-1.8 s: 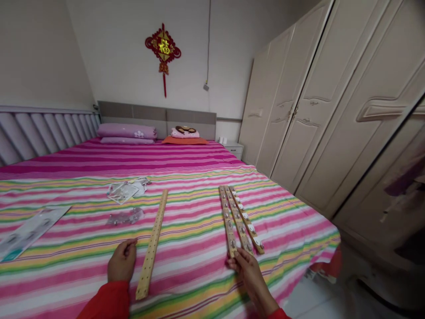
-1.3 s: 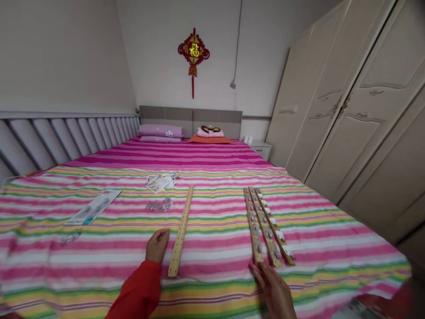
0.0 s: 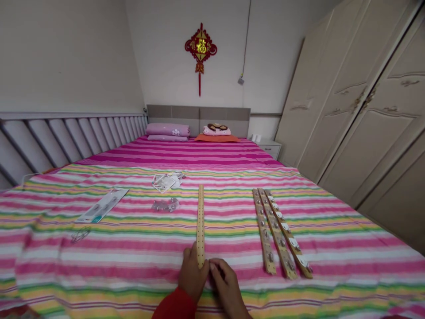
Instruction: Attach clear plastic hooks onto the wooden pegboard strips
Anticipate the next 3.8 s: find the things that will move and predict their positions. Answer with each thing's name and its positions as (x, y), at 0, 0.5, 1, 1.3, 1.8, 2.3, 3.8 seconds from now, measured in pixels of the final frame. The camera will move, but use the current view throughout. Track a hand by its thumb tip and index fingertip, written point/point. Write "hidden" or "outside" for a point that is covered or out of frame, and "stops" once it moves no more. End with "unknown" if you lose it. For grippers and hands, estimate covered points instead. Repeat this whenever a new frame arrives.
light wooden pegboard strip: (201, 225) (201, 216) (201, 221) stops
clear plastic adhesive hook: hidden hidden hidden hidden (182, 227) (187, 238) (201, 248)
left hand: (202, 260)/(196, 241) (205, 244)/(203, 237) (172, 211)/(170, 209) (172, 209)/(172, 209) (182, 228)/(181, 227) (180, 237)/(182, 235) (197, 252)/(198, 249)
right hand: (210, 264)/(206, 265) (207, 236)/(204, 238) (209, 238)/(206, 246) (209, 239)/(206, 246) (209, 237)/(207, 242) (193, 237)/(194, 239) (205, 236)/(205, 235)

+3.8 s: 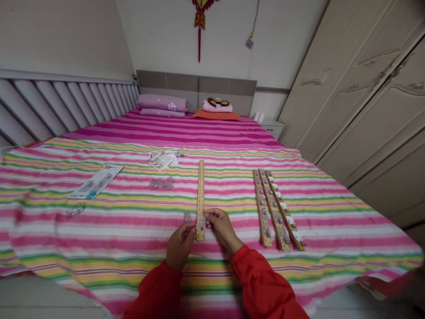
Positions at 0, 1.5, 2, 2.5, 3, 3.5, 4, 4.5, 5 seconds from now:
clear plastic adhesive hook: (187, 216) (187, 216) (187, 216) (187, 219) (184, 218) (196, 213) (204, 204) stops
left hand: (197, 228)/(197, 225) (196, 231)/(201, 223) (196, 231)/(199, 224) (189, 224)/(185, 222) (185, 218)/(188, 218) (187, 219)/(192, 216) (190, 206)/(191, 203) (195, 205)/(197, 203) (198, 207)/(200, 202)
right hand: (204, 214)/(205, 213) (202, 217)/(203, 211) (198, 217)/(206, 203) (207, 206)/(207, 205) (211, 206)/(208, 209) (201, 213)/(202, 217) (208, 199)/(209, 203) (202, 198)/(206, 203) (201, 200)/(205, 203)

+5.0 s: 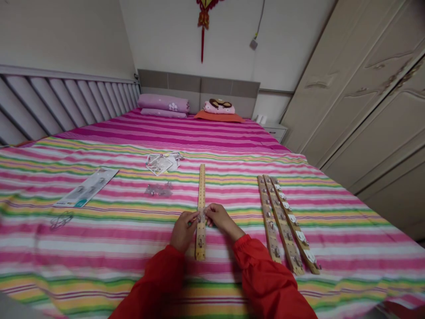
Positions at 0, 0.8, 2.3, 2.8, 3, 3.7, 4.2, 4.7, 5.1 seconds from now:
clear plastic adhesive hook: hidden hidden (163, 198) (186, 206) (194, 208) (200, 213) (198, 214) (199, 209) (199, 215)
left hand: (198, 219)/(201, 212) (197, 220)/(202, 210) (165, 197)/(163, 198) (188, 209)/(184, 208) (193, 211)/(190, 209) (194, 220)/(195, 216) (198, 217)/(196, 214) (197, 212)/(194, 203) (199, 216)/(199, 212)
right hand: (202, 210)/(206, 214) (200, 210)/(207, 212) (208, 202)/(209, 214) (211, 205)/(209, 212) (205, 209)/(202, 214) (207, 212)/(208, 202) (201, 215)/(201, 213) (204, 210)/(204, 215) (205, 209)/(202, 212)

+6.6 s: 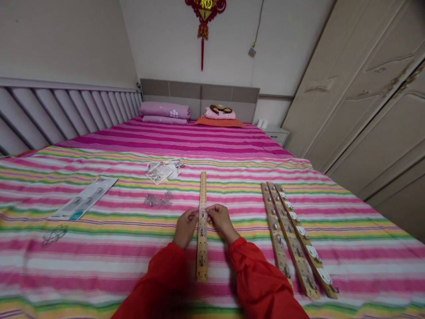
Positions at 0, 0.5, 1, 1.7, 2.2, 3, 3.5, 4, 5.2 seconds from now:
light wooden pegboard strip: (203, 223) (203, 223) (203, 223) (203, 224) (204, 233) (206, 245) (206, 246) (207, 254) (206, 258)
clear plastic adhesive hook: (201, 261) (201, 261) (201, 261) (202, 261) (204, 274) (210, 307) (209, 310) outside outside
clear plastic adhesive hook: (202, 231) (202, 231) (202, 231) (202, 232) (203, 242) (207, 274) stops
clear plastic adhesive hook: (203, 213) (203, 213) (203, 214) (202, 214) (203, 221) (206, 245) (206, 244) (206, 244) hidden
clear plastic adhesive hook: hidden hidden hidden hidden hidden hidden (156, 203) (179, 235) (207, 263)
left hand: (201, 213)/(201, 210) (200, 214)/(201, 208) (201, 213)/(204, 207) (202, 213)/(203, 204) (202, 222)/(202, 210) (155, 204)/(159, 195) (152, 203)/(155, 199) (169, 246)/(173, 242) (200, 279)/(192, 273)
right hand: (205, 208)/(207, 211) (205, 208)/(207, 211) (205, 207)/(209, 211) (204, 203)/(209, 210) (205, 208)/(209, 220) (209, 225)/(214, 240) (210, 224)/(215, 238) (215, 228)/(217, 237) (221, 266)/(214, 255)

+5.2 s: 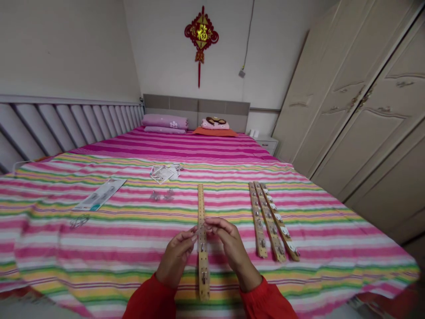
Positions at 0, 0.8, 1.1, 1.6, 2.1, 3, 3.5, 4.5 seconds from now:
clear plastic adhesive hook: (202, 228) (206, 234) (206, 238) (202, 229) (203, 211) (206, 219) (202, 202) (202, 210)
left hand: (197, 237)/(192, 236) (200, 238)/(201, 234) (200, 241)/(203, 229) (202, 230)/(200, 228) (205, 210)/(202, 208) (206, 217)/(204, 215) (201, 200)/(197, 207) (199, 207)/(199, 210)
right hand: (211, 228)/(207, 222) (213, 230)/(212, 224) (212, 236)/(211, 232) (208, 231)/(207, 230) (206, 211)/(207, 210) (204, 209)/(200, 194) (208, 197)/(208, 198) (205, 208)/(207, 209)

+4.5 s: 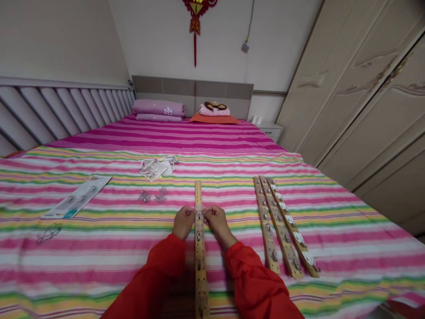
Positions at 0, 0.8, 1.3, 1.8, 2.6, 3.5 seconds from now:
light wooden pegboard strip: (200, 245) (200, 245) (199, 246) (201, 252) (202, 248) (202, 253)
clear plastic adhesive hook: (202, 305) (202, 305) (201, 304) (203, 317) hidden hidden
clear plastic adhesive hook: (200, 265) (200, 265) (200, 265) (201, 279) (202, 284) (200, 288)
clear plastic adhesive hook: (199, 237) (199, 237) (199, 237) (199, 247) (200, 251) (199, 254)
clear plastic adhesive hook: (199, 214) (198, 216) (198, 216) (199, 222) (201, 225) (200, 226)
clear plastic adhesive hook: (144, 197) (144, 197) (144, 197) (144, 197) (143, 197) (162, 225)
left hand: (196, 210)/(195, 213) (197, 213)/(198, 208) (196, 214)/(199, 207) (198, 221)/(203, 219) (148, 200)/(146, 201) (158, 225)/(160, 219)
right hand: (203, 211)/(205, 212) (203, 213)/(198, 207) (203, 212)/(199, 203) (202, 218)/(195, 221) (206, 220)/(202, 217) (203, 221)/(201, 220)

